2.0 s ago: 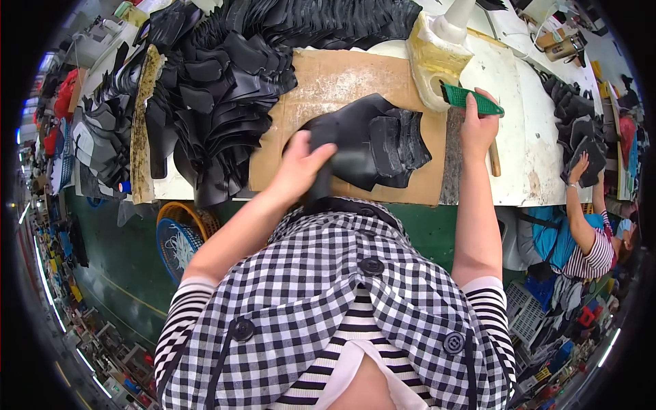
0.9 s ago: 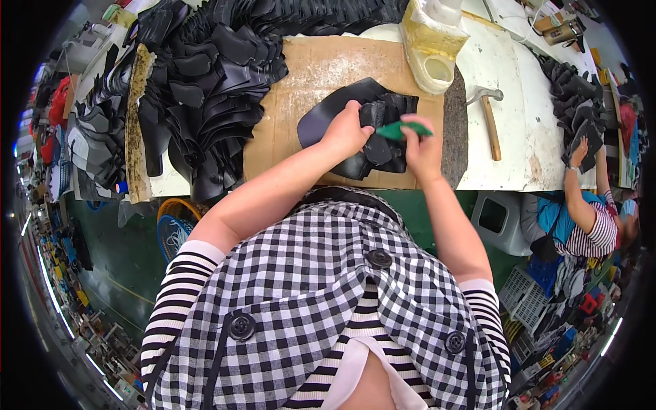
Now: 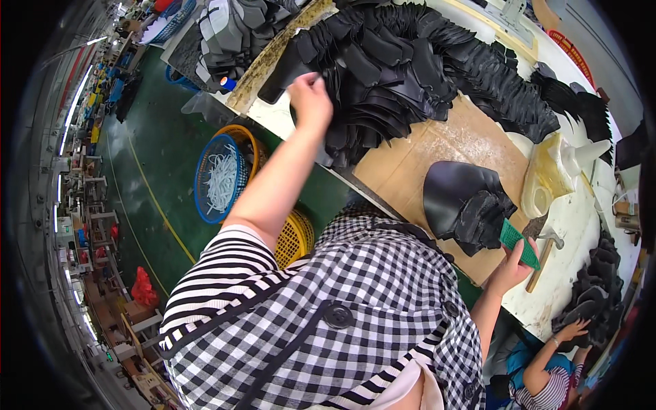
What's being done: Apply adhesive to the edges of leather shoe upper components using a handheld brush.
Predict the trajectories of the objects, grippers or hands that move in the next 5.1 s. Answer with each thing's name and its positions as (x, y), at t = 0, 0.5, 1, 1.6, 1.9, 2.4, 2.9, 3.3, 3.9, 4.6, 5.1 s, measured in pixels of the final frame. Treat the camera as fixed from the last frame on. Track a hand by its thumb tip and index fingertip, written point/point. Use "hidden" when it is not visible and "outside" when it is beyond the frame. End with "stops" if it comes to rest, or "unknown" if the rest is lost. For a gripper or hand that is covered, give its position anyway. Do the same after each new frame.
green glue brush: (518, 244) (549, 211) (544, 231) (489, 219) (480, 231) (499, 210) (533, 224) (537, 267) (508, 259) (508, 204) (500, 226)
fanned stack of black leather uppers: (466, 205) (466, 205) (466, 205) (466, 205) (466, 205) (466, 205) (465, 205) (464, 203) (464, 209) outside outside
black leather upper piece: hidden (349, 97) (441, 189) (441, 186) (441, 186) (444, 185) (440, 194) (441, 192) (439, 195) (380, 24) (349, 8)
left hand: (327, 84)/(321, 85) (347, 103)/(339, 90) (464, 203)/(465, 193) (459, 210)/(457, 196) (459, 211)/(457, 197) (459, 211)/(457, 198) (461, 181)/(494, 180) (460, 185)/(490, 187) (458, 187)/(475, 186) (353, 10)/outside (321, 2)/outside
right hand: (524, 241)/(529, 237) (551, 208)/(556, 206) (549, 230)/(554, 230) (492, 218)/(496, 210) (483, 228)/(486, 221) (496, 211)/(502, 206) (537, 226)/(543, 223) (542, 268)/(546, 267) (514, 265)/(516, 261) (516, 207)/(519, 203) (507, 228)/(513, 228)

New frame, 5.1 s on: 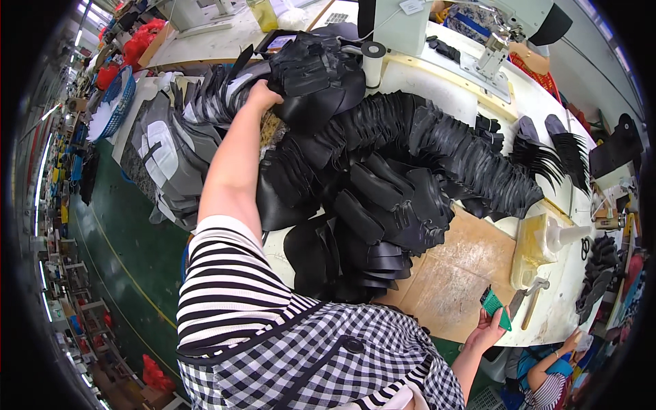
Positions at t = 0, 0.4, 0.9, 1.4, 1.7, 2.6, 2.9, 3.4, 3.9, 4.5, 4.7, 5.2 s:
green glue brush: (495, 309) (493, 307) (492, 303) (505, 314) (507, 341) (503, 332) (518, 329) (533, 278) (535, 281) (491, 288) (498, 281) (485, 307)
fanned stack of black leather uppers: (316, 82) (316, 93) hidden hidden hidden hidden hidden (407, 148) stops
black leather upper piece: hidden hidden hidden (482, 327) (456, 297) (468, 334) (497, 337) (500, 329) (491, 329) (490, 317) stops
left hand: (284, 96)/(276, 81) (288, 106)/(271, 84) (312, 241)/(331, 232) (430, 242)/(449, 237) (410, 222)/(441, 213) (420, 259)/(437, 252) (456, 270)/(460, 274) (471, 273)/(481, 268) (470, 277)/(478, 269) (462, 293)/(468, 267) (461, 297)/(471, 265) (458, 297)/(469, 269)
right hand: (501, 312)/(506, 305) (500, 312)/(504, 305) (499, 306)/(502, 298) (507, 314)/(509, 310) (510, 342)/(513, 337) (507, 335)/(509, 331) (522, 329)/(526, 324) (536, 278)/(540, 273) (539, 278)/(541, 275) (495, 288)/(500, 283) (498, 284)/(502, 279) (488, 303)/(491, 299)

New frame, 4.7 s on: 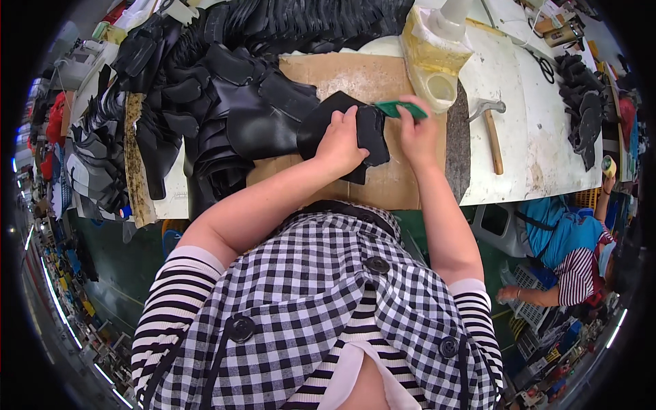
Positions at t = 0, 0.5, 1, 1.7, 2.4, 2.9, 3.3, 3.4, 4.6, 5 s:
green glue brush: (400, 110) (405, 152) (396, 131) (444, 150) (403, 74) (244, 134) (221, 163) (219, 167) (466, 141) (452, 89)
black leather upper piece: (343, 133) (337, 134) (373, 145) (373, 145) (373, 145) (373, 145) (373, 145) (373, 145) (373, 145) hidden
black leather upper piece: (285, 100) (285, 100) (265, 106) (321, 134) (333, 137) (333, 137) (333, 137) (333, 137) (331, 127) (338, 133)
left hand: (363, 150)/(352, 108) (358, 153)/(352, 113) (274, 94)/(257, 88) (355, 126)/(350, 115) (294, 180)/(300, 182) (273, 248)/(290, 254) (269, 279)/(290, 277) (268, 282)/(289, 278) (337, 134)/(328, 127) (360, 141)/(354, 112)
right hand: (402, 113)/(403, 105) (407, 145)/(408, 137) (398, 131)/(400, 122) (447, 148)/(451, 140) (406, 69)/(410, 53) (225, 122)/(228, 115) (210, 153)/(211, 158) (209, 158)/(210, 164) (474, 141)/(478, 133) (455, 85)/(462, 80)

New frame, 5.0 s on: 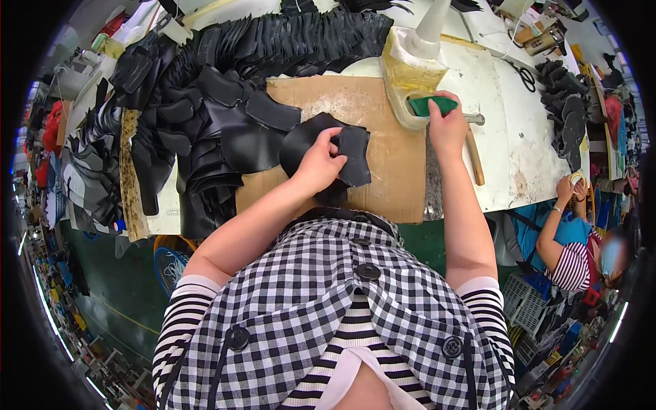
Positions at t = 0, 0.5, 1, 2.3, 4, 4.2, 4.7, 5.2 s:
green glue brush: (430, 106) (382, 142) (379, 132) (412, 144) (455, 113) (433, 106) (371, 137) (370, 165)
black leather upper piece: (256, 131) (256, 131) (256, 131) (258, 131) (308, 149) stops
left hand: (344, 159)/(339, 131) (339, 155)/(331, 132) (338, 156)/(331, 133) (272, 113)/(244, 104) (333, 152)/(329, 146) (333, 149)/(328, 143) (333, 154)/(325, 142) (334, 157)/(326, 146)
right hand: (433, 101)/(440, 96) (388, 136)/(392, 130) (380, 131)/(384, 123) (413, 140)/(418, 133) (455, 106)/(462, 102) (435, 103)/(441, 98) (373, 135)/(378, 128) (376, 163)/(376, 157)

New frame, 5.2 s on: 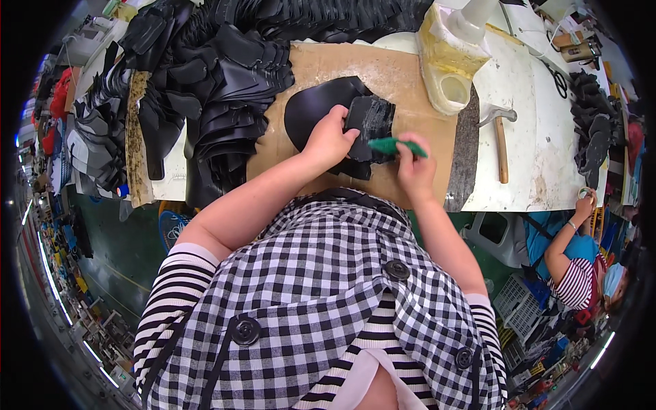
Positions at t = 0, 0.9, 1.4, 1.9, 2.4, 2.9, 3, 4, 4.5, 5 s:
green glue brush: (396, 147) (388, 148) (428, 129) (465, 130) (480, 98) (438, 128) (398, 121) (398, 122) (392, 129) (436, 145)
black leather upper piece: hidden hidden hidden (198, 98) (247, 98) (326, 124) (326, 123) (329, 124) (331, 141) (332, 144)
small stack of black leather uppers: (371, 128) (371, 128) (371, 128) (371, 128) (371, 128) (371, 128) (371, 128) (371, 128) (371, 128) (346, 139)
left hand: (358, 133)/(351, 120) (356, 131)/(348, 118) (287, 102)/(281, 100) (194, 91)/(193, 86) (225, 97)/(221, 84) (355, 120)/(348, 109) (356, 129)/(349, 112) (353, 133)/(344, 119) (344, 114)/(362, 83) (345, 120)/(360, 100)
right hand: (402, 145)/(403, 138) (392, 138)/(392, 132) (429, 126)/(434, 118) (466, 124)/(473, 118) (481, 94)/(488, 90) (441, 120)/(448, 114) (403, 117)/(409, 109) (402, 117)/(407, 109) (402, 122)/(402, 116) (439, 142)/(445, 137)

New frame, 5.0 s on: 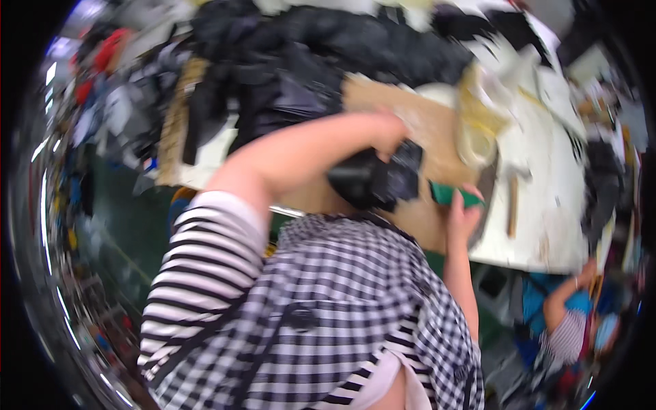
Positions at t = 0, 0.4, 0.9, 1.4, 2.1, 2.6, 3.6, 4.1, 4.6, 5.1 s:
green glue brush: (455, 196) (460, 195) (461, 197) (460, 199) (467, 205) (471, 204) (473, 201) (467, 198) (462, 198) (451, 189)
black leather upper piece: (364, 176) (376, 186) (357, 180) (364, 173) (296, 146) (204, 61) (193, 55) (193, 55) hidden hidden
small stack of black leather uppers: (379, 174) (389, 182) (376, 177) (381, 174) (304, 136) (205, 43) (194, 47) (194, 47) (194, 47) hidden
black leather upper piece: hidden hidden hidden hidden (252, 89) (252, 89) (252, 89) (278, 81) (313, 89) (314, 85)
left hand: (380, 158)/(396, 143) (391, 157)/(418, 144) (377, 161)/(399, 143) (386, 159)/(414, 139) (332, 135)/(344, 101) (194, 65)/(183, 56) (251, 116)/(237, 81) (242, 86)/(255, 63) (282, 105)/(313, 82) (281, 93)/(306, 78)
right hand: (458, 193)/(464, 189) (467, 195)/(473, 190) (466, 193)/(473, 190) (465, 196)/(473, 194) (475, 204)/(481, 201) (478, 203)/(483, 200) (480, 201)/(485, 197) (473, 197)/(479, 193) (465, 194)/(472, 190) (454, 187)/(462, 184)

